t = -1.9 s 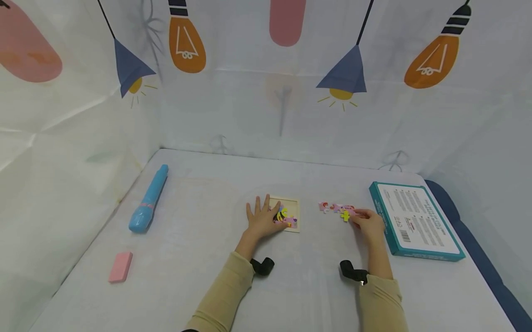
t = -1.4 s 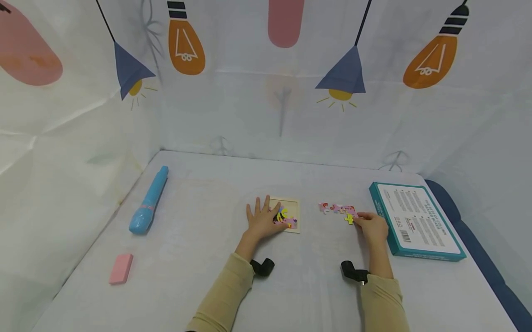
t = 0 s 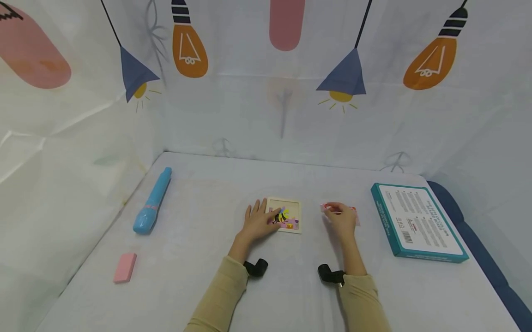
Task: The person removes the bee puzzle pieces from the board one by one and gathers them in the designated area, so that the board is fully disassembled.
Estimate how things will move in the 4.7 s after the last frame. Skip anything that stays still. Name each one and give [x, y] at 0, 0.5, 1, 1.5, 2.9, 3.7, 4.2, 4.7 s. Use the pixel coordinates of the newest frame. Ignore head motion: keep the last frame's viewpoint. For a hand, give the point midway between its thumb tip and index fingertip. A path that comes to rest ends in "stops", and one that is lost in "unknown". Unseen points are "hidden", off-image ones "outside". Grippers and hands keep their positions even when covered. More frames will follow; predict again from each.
striped bee-body puzzle piece with blue wing: [283, 215] [283, 215] [283, 214] [284, 213] [338, 217] [340, 219] stops
right hand: [329, 208] [299, 211] [283, 213] [287, 210] [345, 218] [345, 214] [323, 209] [303, 208]

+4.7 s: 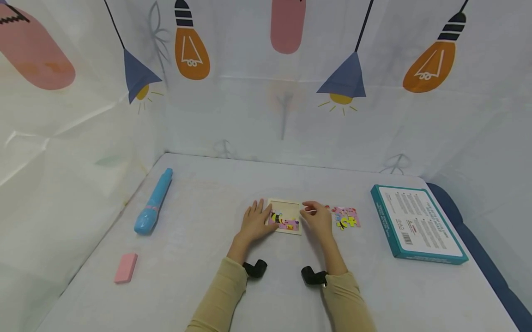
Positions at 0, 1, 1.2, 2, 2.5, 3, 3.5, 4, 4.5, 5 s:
pink puzzle piece with pale wing and black mark: [274, 216] [275, 215] [276, 214] [311, 211] [328, 218] stops
right hand: [303, 209] [278, 215] [279, 213] [318, 211] [335, 219] [336, 220] [331, 216] [311, 216] [295, 221] [293, 225]

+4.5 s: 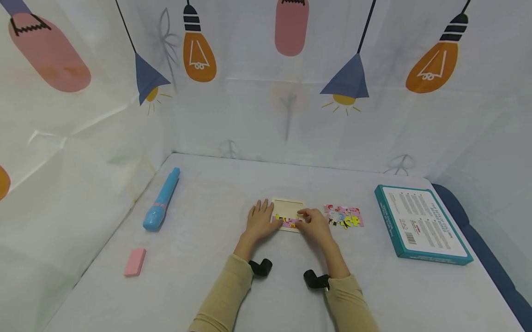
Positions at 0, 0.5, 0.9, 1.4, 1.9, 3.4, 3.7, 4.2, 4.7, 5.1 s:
pink floral corner puzzle piece: [297, 222] [298, 222] [298, 221] [315, 218] [334, 220] [362, 230] stops
right hand: [299, 220] [297, 224] [299, 220] [317, 215] [339, 216] [368, 230] [364, 225] [347, 218] [323, 216] [306, 217]

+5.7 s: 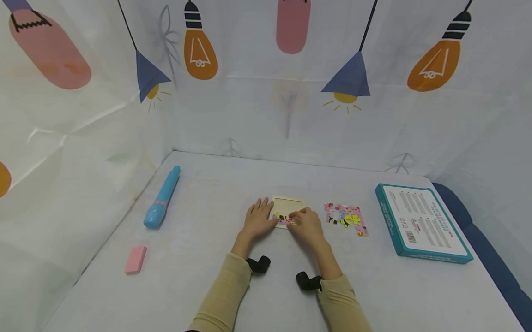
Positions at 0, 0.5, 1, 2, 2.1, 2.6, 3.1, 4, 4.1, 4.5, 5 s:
pink edge puzzle piece with bee legs: [288, 220] [289, 219] [307, 218] [348, 229] stops
right hand: [290, 223] [292, 221] [312, 218] [356, 230] [356, 230] [355, 225] [339, 215] [305, 211] [301, 211] [283, 216] [278, 216]

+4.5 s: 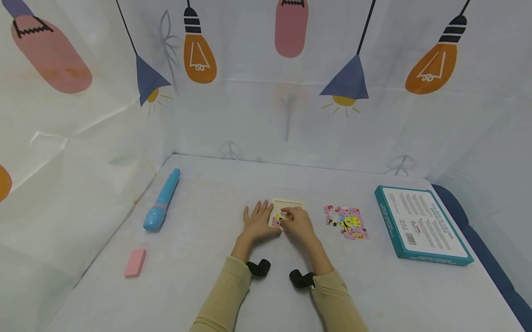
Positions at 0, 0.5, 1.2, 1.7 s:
pink corner puzzle piece with yellow-black tab: [277, 221] [277, 220] [328, 222] [332, 227]
right hand: [283, 218] [278, 218] [332, 221] [337, 228]

